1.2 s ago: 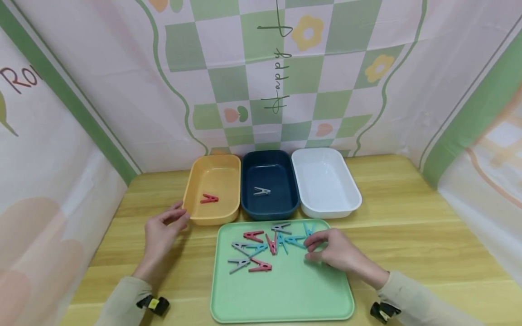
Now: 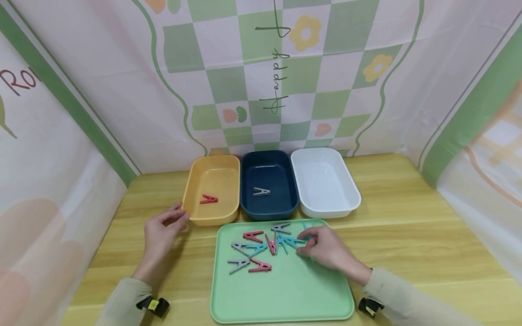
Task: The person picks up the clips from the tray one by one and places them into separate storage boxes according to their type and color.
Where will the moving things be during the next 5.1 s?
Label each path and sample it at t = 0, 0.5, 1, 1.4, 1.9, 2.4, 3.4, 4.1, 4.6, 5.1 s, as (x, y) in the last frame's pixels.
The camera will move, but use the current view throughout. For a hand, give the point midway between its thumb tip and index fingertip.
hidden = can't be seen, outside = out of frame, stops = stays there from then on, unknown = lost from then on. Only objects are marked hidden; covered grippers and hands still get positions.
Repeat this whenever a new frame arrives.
light blue clothespin: (294, 242) (294, 246) (294, 250) (294, 250) (294, 250) (293, 251) (294, 242) (297, 229) (300, 222) (309, 205)
right hand: (308, 246) (309, 249) (308, 254) (308, 251) (309, 255) (309, 256) (311, 246) (313, 231) (317, 223) (327, 209)

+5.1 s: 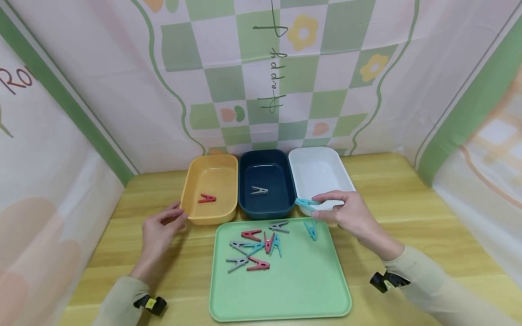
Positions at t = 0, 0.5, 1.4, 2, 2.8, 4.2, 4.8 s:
light blue clothespin: (307, 204) (316, 187) (321, 173) (316, 171) (312, 172) (314, 187) (314, 187)
right hand: (324, 207) (331, 191) (336, 175) (331, 172) (325, 173) (324, 175) (327, 197)

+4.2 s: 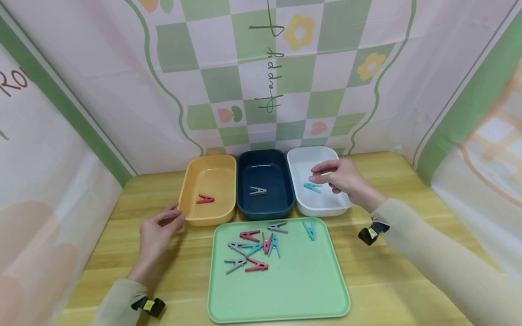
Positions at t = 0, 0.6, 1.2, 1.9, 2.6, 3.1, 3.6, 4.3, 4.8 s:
light blue clothespin: (310, 230) (310, 230) (310, 230) (310, 230) (310, 230) (310, 230) (310, 230) (309, 230) (306, 240)
right hand: (322, 175) (325, 197) (333, 211) (332, 222) (330, 228) (328, 229) (325, 230) (320, 230) (315, 238)

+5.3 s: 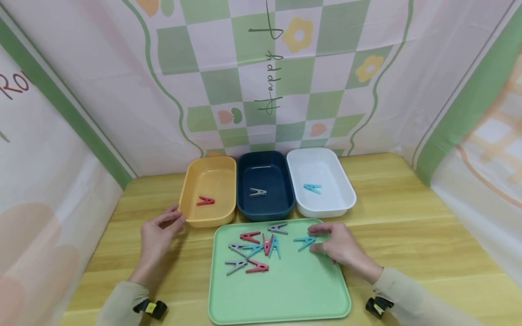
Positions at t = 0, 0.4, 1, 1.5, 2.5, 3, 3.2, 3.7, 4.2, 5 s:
light blue clothespin: (306, 242) (307, 242) (307, 239) (306, 236) (308, 218) (315, 206) (317, 204) (320, 192) (323, 185) (321, 180)
right hand: (320, 239) (320, 240) (321, 243) (321, 238) (324, 220) (332, 211) (333, 206) (337, 195) (339, 187) (337, 181)

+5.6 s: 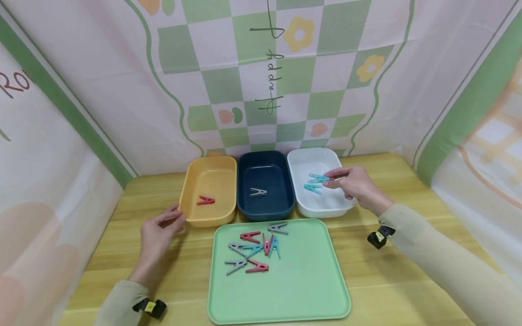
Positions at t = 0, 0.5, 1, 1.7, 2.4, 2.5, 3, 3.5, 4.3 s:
light blue clothespin: (319, 178) (315, 181) (314, 184) (311, 195) stops
right hand: (335, 180) (332, 182) (330, 185) (333, 184) (320, 202) (318, 206) (306, 221) (301, 224) (297, 225)

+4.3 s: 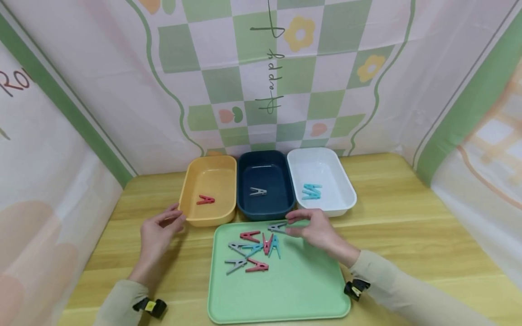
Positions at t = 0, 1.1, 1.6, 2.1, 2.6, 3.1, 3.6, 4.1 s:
gray clothespin: (277, 228) (278, 229) (278, 233) (278, 233) (280, 234) (281, 230) (283, 224) (282, 217)

